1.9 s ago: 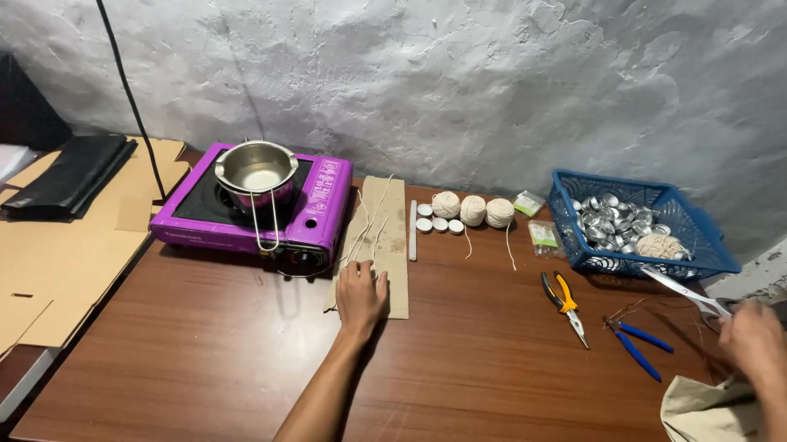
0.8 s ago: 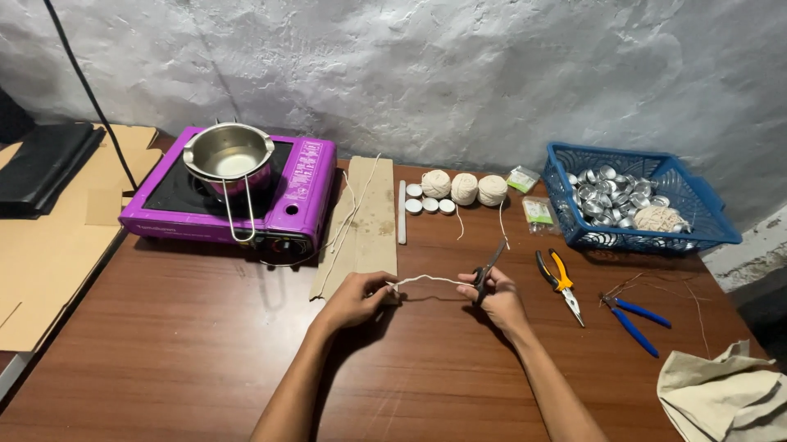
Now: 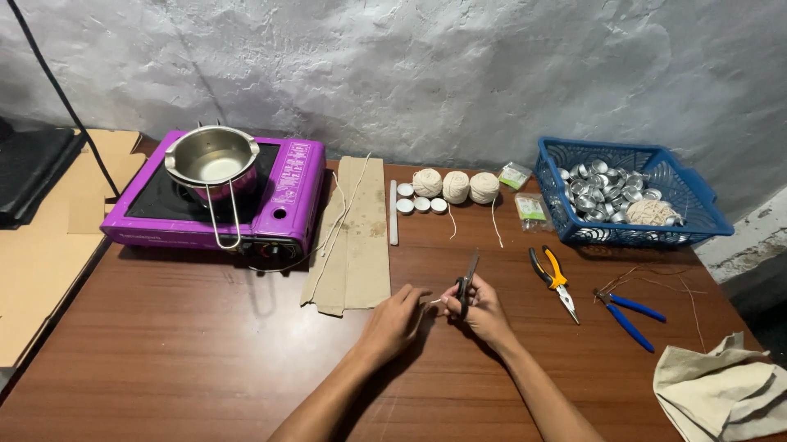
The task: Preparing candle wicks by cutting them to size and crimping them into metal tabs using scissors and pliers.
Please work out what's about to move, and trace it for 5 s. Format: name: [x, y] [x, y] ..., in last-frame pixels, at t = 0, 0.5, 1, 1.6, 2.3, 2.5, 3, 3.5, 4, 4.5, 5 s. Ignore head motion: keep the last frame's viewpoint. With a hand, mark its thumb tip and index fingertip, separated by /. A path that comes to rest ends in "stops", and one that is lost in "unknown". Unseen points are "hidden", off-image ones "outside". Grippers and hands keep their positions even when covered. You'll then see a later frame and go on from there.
black-handled scissors: [467, 282] [444, 299] [433, 306] [432, 310] [432, 310] [432, 311] [436, 308] [439, 306] stops
length of waxed wick string: [430, 303] [417, 283] [406, 282] [409, 286] [411, 287] [411, 287] [422, 283] [426, 281] [429, 283] hidden hidden
left hand: [428, 310]/[430, 297] [411, 286]/[412, 290] [410, 284]/[415, 282] [415, 288]/[419, 283] [417, 287]/[419, 285] [417, 288]/[421, 285] [423, 286]/[425, 279] [424, 285]/[431, 284] [428, 289]/[434, 280] stops
right hand: [439, 300]/[448, 292] [430, 312]/[433, 321] [422, 324]/[430, 334] [420, 329]/[431, 337] [420, 329]/[430, 339] [421, 329]/[434, 340] [424, 321]/[437, 339] [425, 322]/[441, 338] [426, 320]/[435, 341] [432, 316]/[436, 341] [431, 315]/[436, 340]

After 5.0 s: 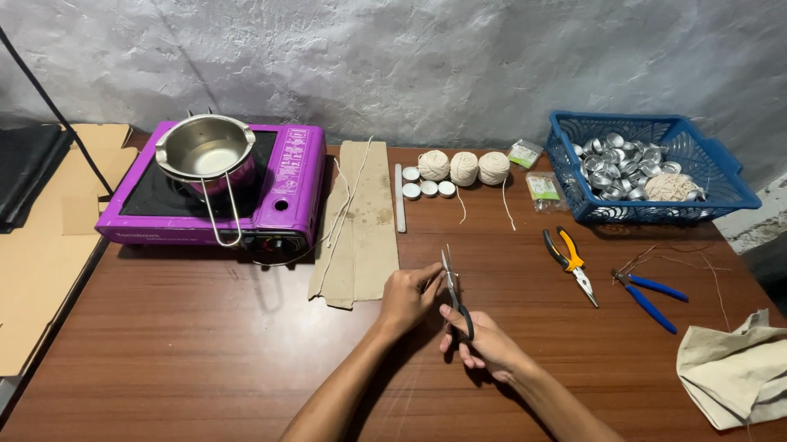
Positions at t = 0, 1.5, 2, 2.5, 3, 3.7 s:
black-handled scissors: [455, 297] [456, 295] [468, 285] [483, 265] [544, 267] [558, 281]
length of waxed wick string: hidden hidden [418, 270] [409, 266] [366, 249] [368, 251]
left hand: [443, 278]/[445, 268] [444, 275]/[445, 264] [423, 271]/[425, 273] [409, 274]/[409, 268] [360, 252]/[358, 243] [380, 264]/[381, 260]
right hand: [442, 307]/[448, 331] [445, 304]/[449, 330] [451, 299]/[456, 314] [467, 285]/[482, 277] [536, 286]/[562, 304] [550, 303]/[576, 301]

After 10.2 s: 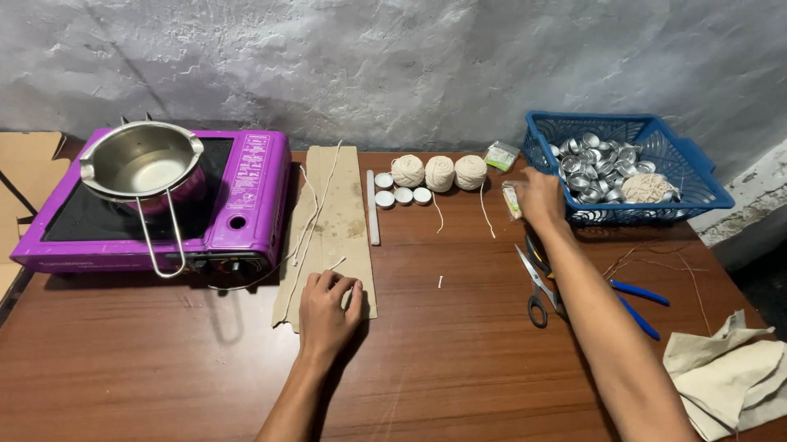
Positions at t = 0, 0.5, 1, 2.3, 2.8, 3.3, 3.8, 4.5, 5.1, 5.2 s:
pair of wooden toothpicks: hidden hidden hidden hidden hidden hidden [531, 209] [538, 214] [465, 306] [460, 321]
left hand: [357, 283]/[356, 287] [356, 283]/[355, 286] [356, 283]/[355, 287] [355, 282]/[354, 287] [355, 282]/[355, 287] [355, 282]/[355, 287] [354, 282]/[355, 287] [353, 282]/[354, 286] [396, 309]/[398, 294] [415, 322]/[418, 310]
right hand: [516, 188]/[519, 178] [532, 224]/[530, 222] [527, 217]/[527, 213] [530, 216]/[530, 215] [527, 218]/[530, 216] [529, 214]/[532, 214] [533, 217]/[534, 217] [548, 226]/[548, 226] [485, 312]/[482, 314] [479, 322]/[478, 324]

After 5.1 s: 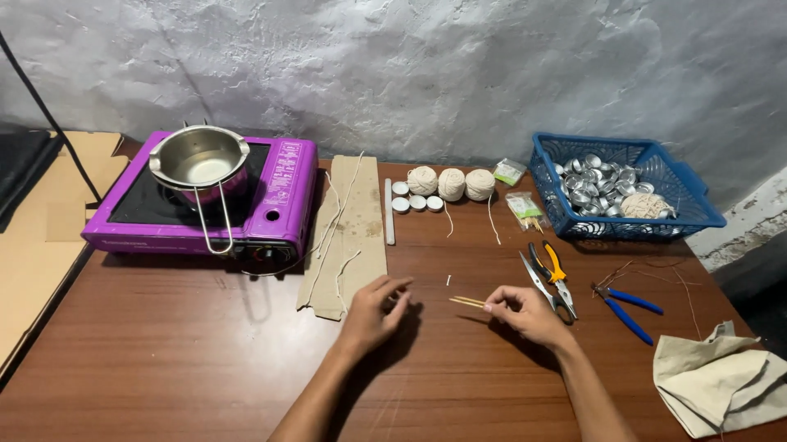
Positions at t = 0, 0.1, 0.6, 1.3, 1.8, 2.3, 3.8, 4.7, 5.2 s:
short white wick piece: [448, 280] [448, 280] [448, 280] [448, 280] [448, 280] [448, 280] [448, 280] [458, 291] [446, 300]
pair of wooden toothpicks: [470, 302] [465, 315] [459, 328] [455, 329] [452, 328] [451, 325] [450, 316] [442, 298] [442, 301]
left hand: [407, 298]/[410, 285] [424, 310]/[428, 300] [441, 331]/[443, 326] [438, 332]/[441, 324] [435, 331]/[438, 325] [439, 328]/[444, 324] [435, 321]/[430, 331] [424, 303]/[419, 319] [425, 304]/[420, 319]
right hand: [488, 308]/[485, 310] [482, 317]/[481, 319] [473, 330]/[475, 335] [469, 329]/[469, 330] [462, 329]/[460, 329] [463, 326]/[460, 327] [470, 304]/[462, 300] [461, 292]/[455, 292] [449, 302]/[444, 303]

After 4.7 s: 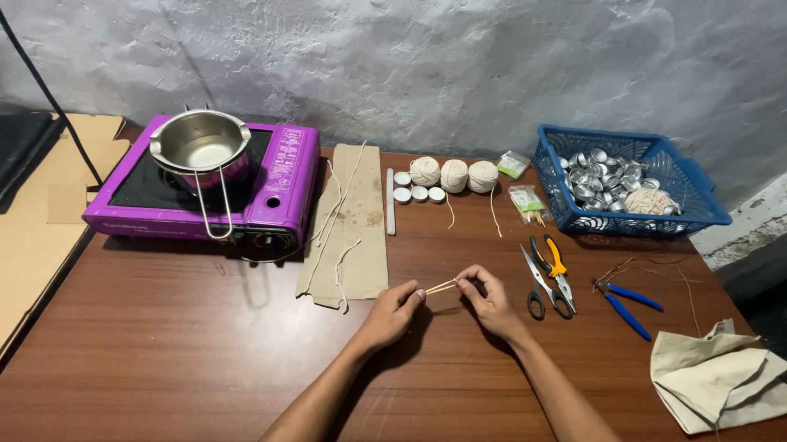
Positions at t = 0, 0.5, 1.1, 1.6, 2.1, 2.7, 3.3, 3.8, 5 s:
short white wick piece: [456, 281] [445, 290] [440, 292] [437, 296] [437, 296] [441, 297] [439, 304] stops
pair of wooden toothpicks: [440, 287] [440, 290] [440, 290] [436, 295] [434, 297] [438, 298] [439, 305] stops
left hand: [422, 292]/[416, 307] [423, 293]/[418, 308] [423, 295]/[417, 309] [421, 295]/[417, 310] [421, 297]/[419, 310] [428, 304]/[422, 308] [424, 311]/[423, 310] stops
right hand: [459, 282]/[453, 282] [447, 292]/[442, 292] [442, 296]/[436, 288] [446, 298]/[436, 287] [443, 301]/[437, 295] [448, 299]/[440, 295] [443, 305]/[431, 299] stops

